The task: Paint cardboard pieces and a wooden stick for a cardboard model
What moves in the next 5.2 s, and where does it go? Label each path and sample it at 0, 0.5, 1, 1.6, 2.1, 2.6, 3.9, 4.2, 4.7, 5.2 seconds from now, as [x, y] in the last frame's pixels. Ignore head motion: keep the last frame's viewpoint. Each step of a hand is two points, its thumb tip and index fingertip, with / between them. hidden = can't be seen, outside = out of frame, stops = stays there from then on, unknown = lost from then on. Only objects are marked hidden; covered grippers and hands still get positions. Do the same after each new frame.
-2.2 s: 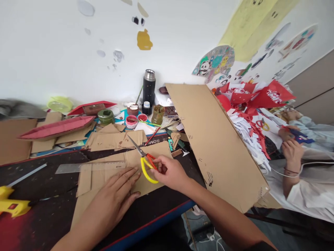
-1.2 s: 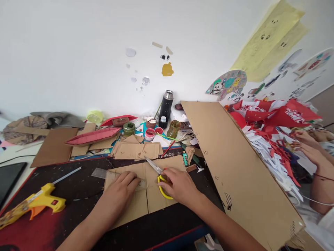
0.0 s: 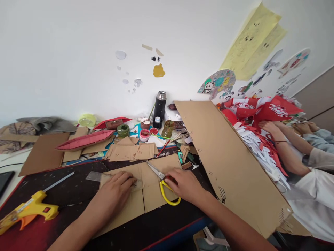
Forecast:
clear plastic ruler: [113, 180] [123, 182] stops
long paint-stained cardboard strip: [131, 152] [133, 152] [134, 156] [140, 154] stops
small rectangular cardboard piece: hidden hidden [132, 139] [132, 139] [132, 139] [132, 139] hidden [132, 141] [129, 139] [138, 156]
left hand: [130, 183]/[137, 180] [137, 160]/[137, 145] [136, 166]/[135, 150] [120, 147]/[121, 143] unknown
right hand: [165, 180]/[166, 179] [156, 165]/[155, 168] [160, 163]/[158, 168] [158, 165]/[156, 170] [155, 168]/[154, 170] [156, 168]/[155, 173] [155, 170]/[154, 176] [155, 170]/[154, 176] [155, 170]/[154, 176] [156, 167]/[155, 171]

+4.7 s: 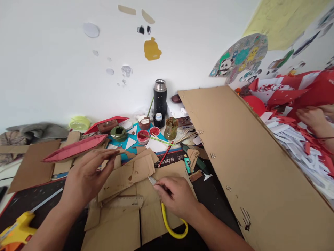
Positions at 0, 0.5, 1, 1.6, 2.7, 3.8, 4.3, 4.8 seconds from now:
small rectangular cardboard piece: [117, 151] [125, 178] [124, 175] [140, 172] [132, 177] [131, 175] [134, 179] [131, 184]
left hand: [113, 158]/[120, 154] [118, 183]/[129, 178] [115, 188]/[125, 184] [117, 182]/[124, 167] [117, 180]/[115, 183] [120, 178]/[116, 178] [129, 182]/[129, 175] [131, 188]/[130, 179]
right hand: [154, 186]/[154, 191] [156, 181]/[155, 185] [141, 171]/[146, 175] [141, 157]/[148, 163] [145, 166]/[154, 168] [145, 163]/[152, 168] [146, 160]/[150, 166] [142, 165]/[147, 167]

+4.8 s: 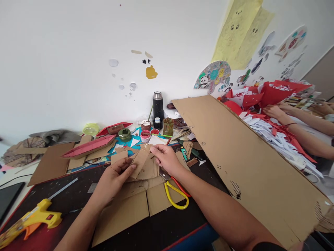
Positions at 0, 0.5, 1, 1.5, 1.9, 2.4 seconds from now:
small rectangular cardboard piece: [140, 161] [137, 174] [145, 176] [139, 168] [132, 169] [135, 177]
left hand: [140, 164]/[137, 164] [139, 163]/[136, 170] [141, 166]/[134, 178] [135, 161]/[131, 167] [129, 159]/[124, 166] [136, 168]/[132, 166]
right hand: [148, 147]/[151, 153] [142, 157]/[146, 162] [141, 157]/[145, 162] [138, 165]/[143, 169] [136, 165]/[140, 171] [144, 159]/[146, 165]

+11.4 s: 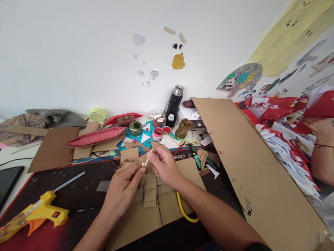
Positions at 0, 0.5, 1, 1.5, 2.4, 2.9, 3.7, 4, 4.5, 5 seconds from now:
thin wooden stick: [148, 159] [153, 161] [150, 161] [138, 163] [139, 164] [140, 164] [156, 149] [146, 158] [143, 160] [146, 161]
left hand: [146, 167]/[141, 184] [149, 168]/[146, 180] [146, 165]/[144, 172] [131, 156]/[132, 157] [138, 158]/[133, 162] [135, 160]/[133, 161] [103, 151]/[105, 160] [111, 152]/[108, 157] [128, 152]/[126, 137] [145, 167]/[139, 176]
right hand: [144, 152]/[149, 158] [149, 154]/[154, 161] [149, 156]/[154, 161] [144, 164]/[147, 166] [147, 158]/[152, 166] [146, 162]/[148, 169] [159, 146]/[162, 158] [151, 153]/[157, 163] [149, 155]/[155, 165] [151, 153]/[152, 163]

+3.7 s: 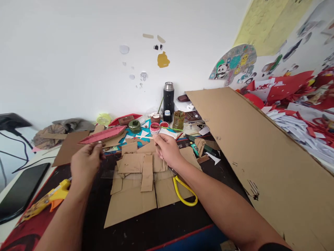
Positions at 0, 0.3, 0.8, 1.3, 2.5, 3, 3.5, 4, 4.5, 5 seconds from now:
thin wooden stick: [148, 137] [139, 146] [137, 149] [139, 149] [141, 149] [129, 142] [134, 144] [139, 150] [137, 155] [136, 159]
left hand: [103, 143]/[105, 151] [112, 145]/[109, 149] [125, 143]/[124, 132] [138, 153]/[135, 164] [137, 155]/[139, 153] [126, 147]/[127, 152] [130, 148]/[131, 153] [135, 153]/[135, 159] [138, 155]/[138, 166] [139, 160]/[133, 170]
right hand: [148, 134]/[155, 146] [142, 141]/[151, 151] [142, 144]/[148, 153] [143, 140]/[146, 151] [141, 146]/[143, 151] [144, 144]/[147, 152] [143, 144]/[151, 153] [141, 143]/[144, 146] [137, 153]/[140, 157] [136, 156]/[140, 160]

